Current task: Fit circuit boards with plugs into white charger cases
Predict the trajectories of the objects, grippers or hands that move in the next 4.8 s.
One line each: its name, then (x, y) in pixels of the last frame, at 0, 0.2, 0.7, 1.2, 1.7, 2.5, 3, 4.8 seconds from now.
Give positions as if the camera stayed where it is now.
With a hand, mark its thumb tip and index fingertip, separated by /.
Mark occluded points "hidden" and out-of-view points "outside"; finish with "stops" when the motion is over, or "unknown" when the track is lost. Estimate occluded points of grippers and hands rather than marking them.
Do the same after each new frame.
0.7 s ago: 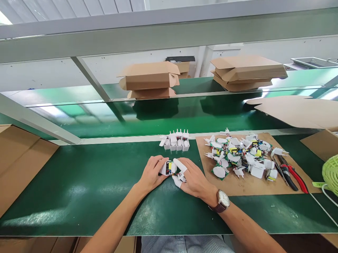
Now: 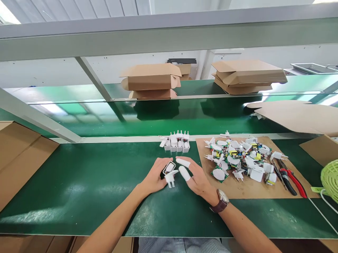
white charger case: (168, 169) (164, 166) (162, 168) (166, 168) (160, 169) (170, 171) (168, 168) hidden
circuit board with white plug: (170, 176) (165, 162) (162, 165) (164, 164) (161, 168) (168, 162) hidden hidden
circuit board with plug and yellow transformer: hidden (225, 118) (225, 118) (225, 118) (225, 118) (225, 118) (225, 118) (206, 116)
left hand: (172, 174)/(172, 160) (166, 168)/(167, 155) (168, 173)/(161, 150) (167, 176)/(160, 153) (164, 169)/(164, 166) (175, 182)/(164, 156) (173, 175)/(165, 158) (161, 140)/(163, 138)
right hand: (180, 170)/(175, 160) (176, 172)/(170, 165) (175, 173)/(167, 168) (177, 175)/(168, 171) (173, 175)/(166, 170) (173, 167)/(169, 167) (172, 166)/(168, 168) (204, 118)/(206, 116)

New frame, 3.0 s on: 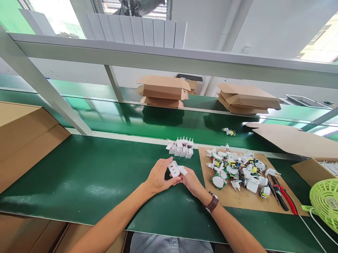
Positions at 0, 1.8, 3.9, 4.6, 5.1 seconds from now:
circuit board with plug and yellow transformer: (229, 131) (211, 127) hidden hidden hidden
left hand: (177, 175)/(173, 158) (167, 143)/(168, 142) unknown
right hand: (177, 167)/(172, 169) (207, 129)/(209, 128) outside unknown

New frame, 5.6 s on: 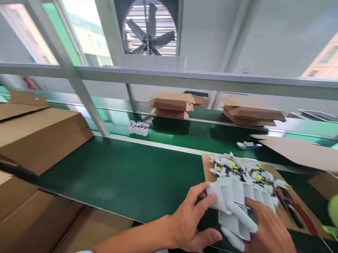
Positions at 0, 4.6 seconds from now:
bunch of empty white charger cases: (238, 200) (126, 150)
left hand: (216, 237)/(209, 191) (104, 150)/(101, 148)
right hand: (210, 210)/(203, 187) (121, 186)/(125, 173)

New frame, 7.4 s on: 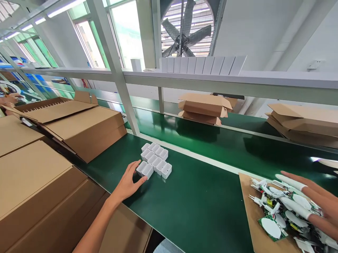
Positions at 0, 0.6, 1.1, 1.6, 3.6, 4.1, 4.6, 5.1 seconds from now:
bunch of empty white charger cases: hidden hidden hidden hidden hidden hidden outside (148, 181)
left hand: (143, 174)/(141, 160) (150, 142)/(150, 143) (152, 142)/(153, 145) (142, 148)/(143, 146) unknown
right hand: (295, 198)/(278, 186) (202, 186)/(194, 172) (170, 181)/(169, 173) (170, 177)/(168, 163) unknown

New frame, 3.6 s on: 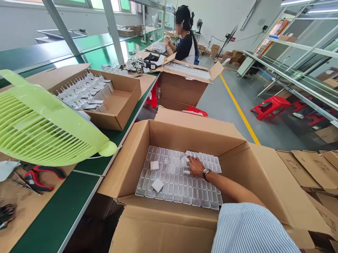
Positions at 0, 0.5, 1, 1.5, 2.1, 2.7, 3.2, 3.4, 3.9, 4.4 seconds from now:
bunch of empty white charger cases: (187, 164) (189, 155) hidden hidden hidden hidden hidden hidden hidden hidden
right hand: (186, 170)/(186, 162) (179, 164)/(178, 158) unknown

